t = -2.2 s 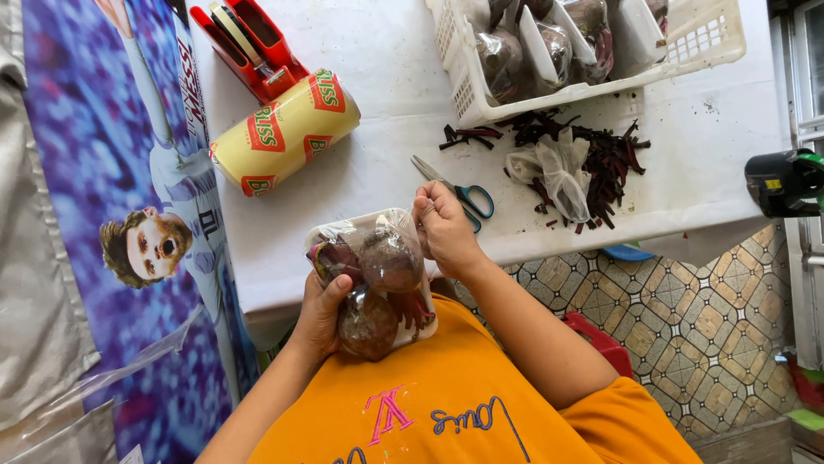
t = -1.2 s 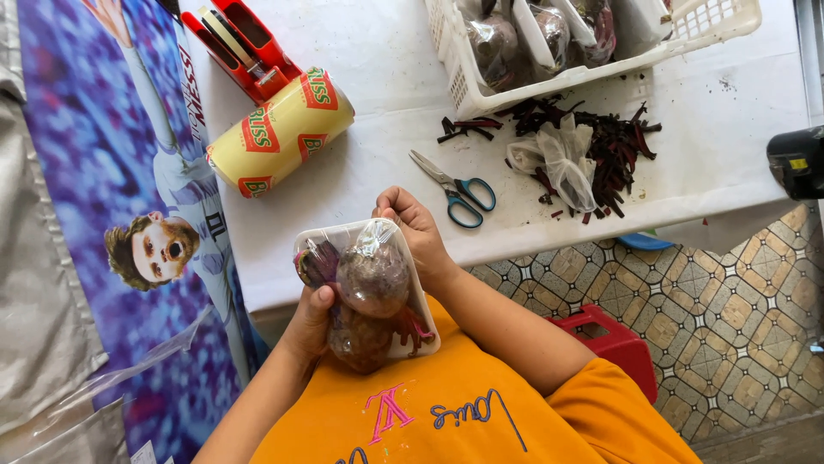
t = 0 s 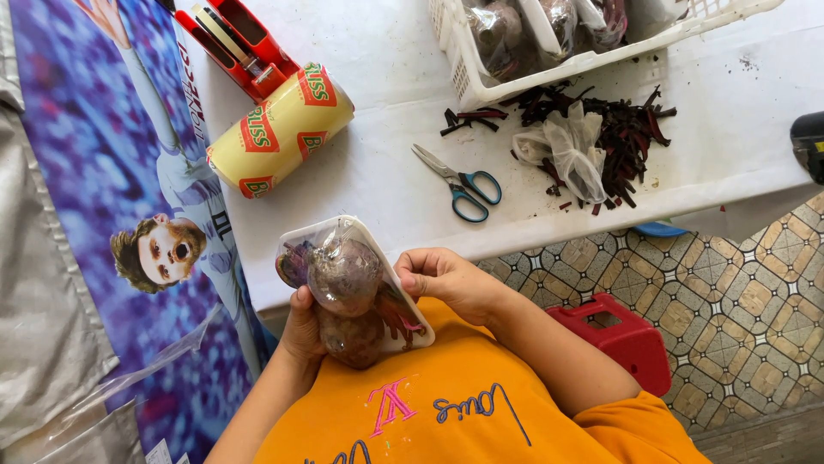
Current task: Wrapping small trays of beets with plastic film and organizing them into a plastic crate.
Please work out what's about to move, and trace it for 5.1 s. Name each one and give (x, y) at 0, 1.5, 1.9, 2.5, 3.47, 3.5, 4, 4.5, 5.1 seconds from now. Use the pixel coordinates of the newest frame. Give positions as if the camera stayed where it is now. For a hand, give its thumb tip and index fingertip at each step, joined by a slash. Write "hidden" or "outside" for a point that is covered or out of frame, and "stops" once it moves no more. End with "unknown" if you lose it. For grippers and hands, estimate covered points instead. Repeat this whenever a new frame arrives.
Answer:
film-wrapped white tray of beets: (353, 290) (406, 270) (391, 279) (414, 268) (386, 281) (386, 281) (400, 275) (402, 269) (361, 289)
left hand: (304, 282)/(346, 262) (293, 260)/(338, 239) (337, 243)/(347, 248) (338, 236)/(343, 245) (298, 235)/(305, 239) (297, 235)/(304, 238) (359, 218)/(365, 223) (351, 230)/(379, 228) (367, 237)/(396, 260)
right hand: (398, 279)/(402, 287) (438, 189)/(409, 197) (434, 190)/(401, 210) (444, 192)/(412, 208) (419, 196)/(393, 218) (419, 196)/(393, 219) (434, 191)/(402, 214) (413, 193)/(386, 222) (360, 277)/(343, 279)

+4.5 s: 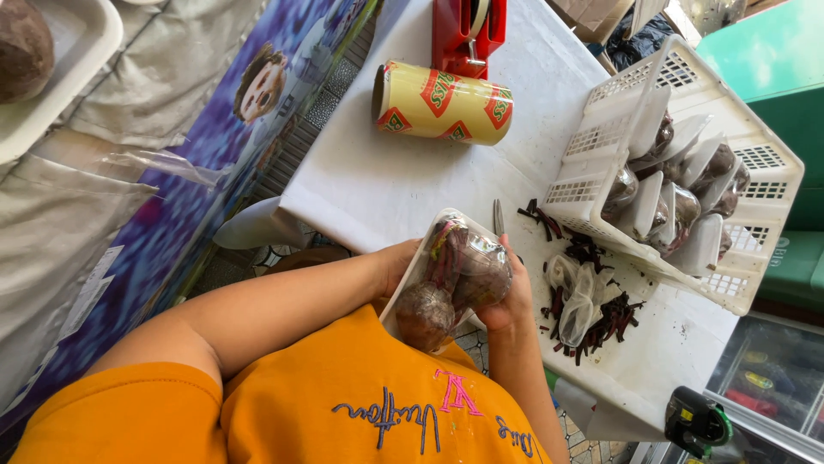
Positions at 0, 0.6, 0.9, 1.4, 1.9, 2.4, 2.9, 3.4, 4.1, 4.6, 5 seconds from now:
film-wrapped white tray of beets: (448, 281) (443, 275) (443, 238) (439, 220) (453, 220) stops
yellow roll of plastic film: (443, 104) (443, 104) (443, 104) (443, 104) (443, 104) (437, 104) (589, 90) stops
left hand: (430, 219)/(438, 235) (441, 235)/(444, 270) (436, 188)/(424, 168) (452, 200)/(409, 166) (462, 198)/(443, 135) (394, 88)/(377, 71) (452, 85)/(445, 53) (443, 94)/(439, 81) (468, 66)/(465, 76) (458, 112)/(452, 114) (413, 175)/(406, 179)
right hand: (505, 237)/(466, 238) (513, 274)/(460, 259) (497, 234)/(488, 218) (472, 228)/(464, 217) (497, 228)/(503, 217) (481, 106)/(485, 104) (579, 101)/(604, 95) (466, 42)/(458, 58) (467, 143)/(465, 149) (497, 177)/(496, 172) (478, 205)/(481, 166)

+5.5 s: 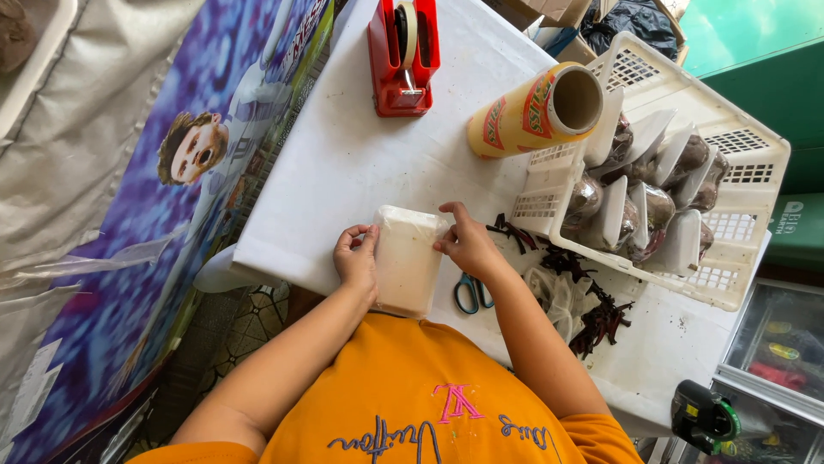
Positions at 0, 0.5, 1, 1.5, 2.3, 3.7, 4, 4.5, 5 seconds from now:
left hand: (375, 226)/(368, 229) (386, 227)/(384, 231) (385, 229)/(383, 233) (364, 236)/(360, 232) (425, 102)/(422, 106) (367, 289)/(363, 288) (367, 288)/(362, 287) (365, 286)/(363, 286) (365, 265)/(353, 257)
right hand: (437, 244)/(442, 213) (454, 239)/(447, 214) (470, 219)/(463, 205) (411, 81)/(414, 86) (429, 179)/(428, 178) (425, 304)/(433, 315) (422, 302)/(430, 310) (426, 299)/(447, 304) (440, 262)/(438, 247)

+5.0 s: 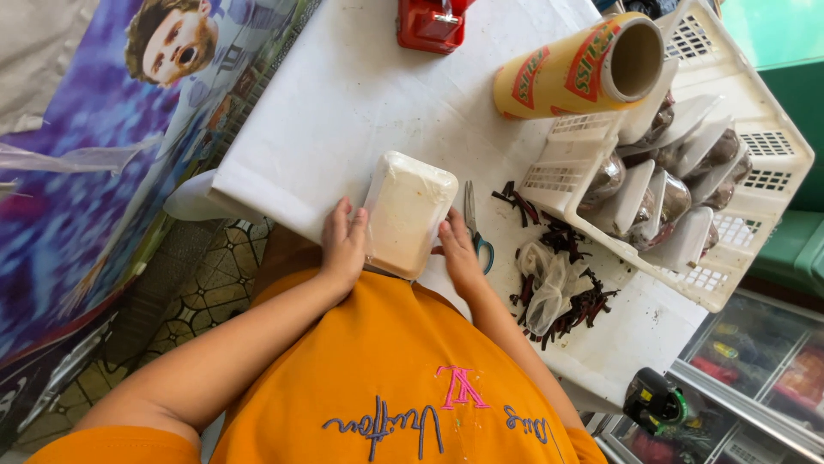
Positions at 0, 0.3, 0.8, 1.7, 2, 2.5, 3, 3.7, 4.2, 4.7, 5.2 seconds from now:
film-wrapped white tray of beets: (407, 215) (400, 216) (408, 243) (674, 328) (657, 308) (760, 258) (739, 256) (717, 223) (635, 206) (630, 204) (602, 189)
left hand: (360, 211)/(347, 201) (369, 186)/(366, 193) (426, 186)/(462, 236) (711, 282)/(677, 291) (688, 258)/(679, 288) outside/(764, 219) (808, 222)/(736, 211) (787, 165)/(740, 187) (650, 166)/(645, 165) (658, 150)/(645, 166) (618, 129)/(604, 140)
right hand: (445, 220)/(442, 205) (400, 223)/(409, 202) (494, 248)/(522, 203) (719, 366)/(674, 326) (703, 335)/(666, 302) (701, 358)/(693, 344) (679, 374)/(676, 363) (698, 337)/(691, 320) (674, 327)/(665, 312) (666, 331)/(658, 316) (664, 327)/(656, 313)

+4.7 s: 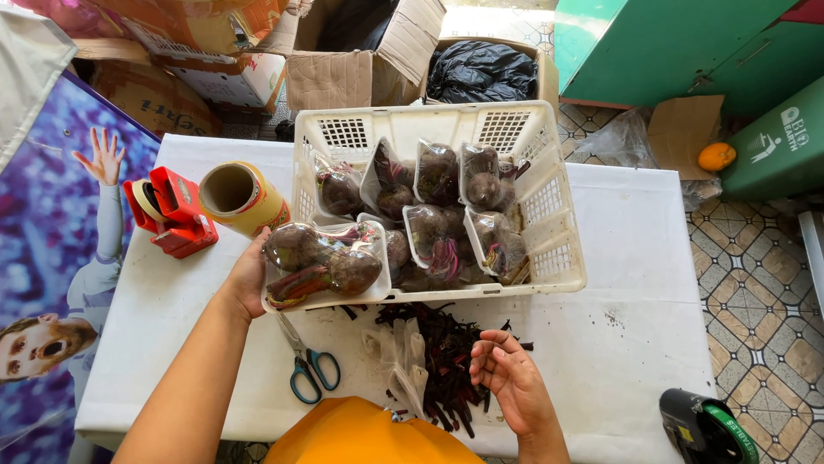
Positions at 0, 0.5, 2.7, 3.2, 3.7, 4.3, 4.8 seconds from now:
film-wrapped white tray of beets: (324, 264) (328, 262) hidden (505, 345) (501, 348) (498, 339) (503, 348)
left hand: (272, 225)/(310, 232) (264, 226)/(289, 232) (368, 180)/(330, 148) (364, 158)/(342, 125) (388, 138)/(384, 151) (417, 147)/(395, 136) (458, 168)/(420, 148)

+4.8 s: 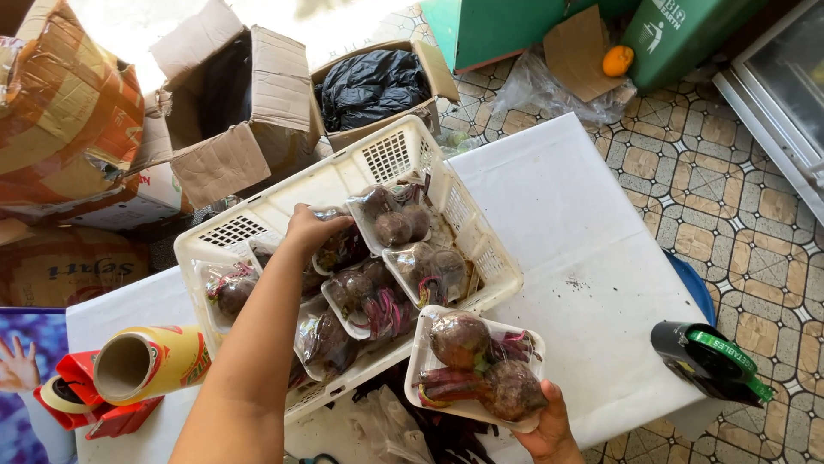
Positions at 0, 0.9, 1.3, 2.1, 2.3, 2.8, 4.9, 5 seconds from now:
film-wrapped white tray of beets: (476, 369) (492, 345) (579, 312) (554, 364) (554, 364) hidden (590, 379) (592, 385)
film-wrapped white tray of beets: (393, 217) (393, 217) (393, 217) (393, 217) (372, 220) (386, 202) hidden hidden
left hand: (351, 220)/(310, 214) (334, 215)/(291, 213) (330, 223)/(308, 211) (338, 229)/(306, 206) (339, 237)/(313, 211) (348, 235)/(326, 207) unknown
right hand: (544, 379)/(505, 356) (558, 365)/(522, 329) (628, 354)/(608, 317) (434, 272)/(456, 232) (352, 255)/(345, 190) (356, 227)/(358, 193) (543, 378)/(539, 327) (540, 382)/(537, 329)

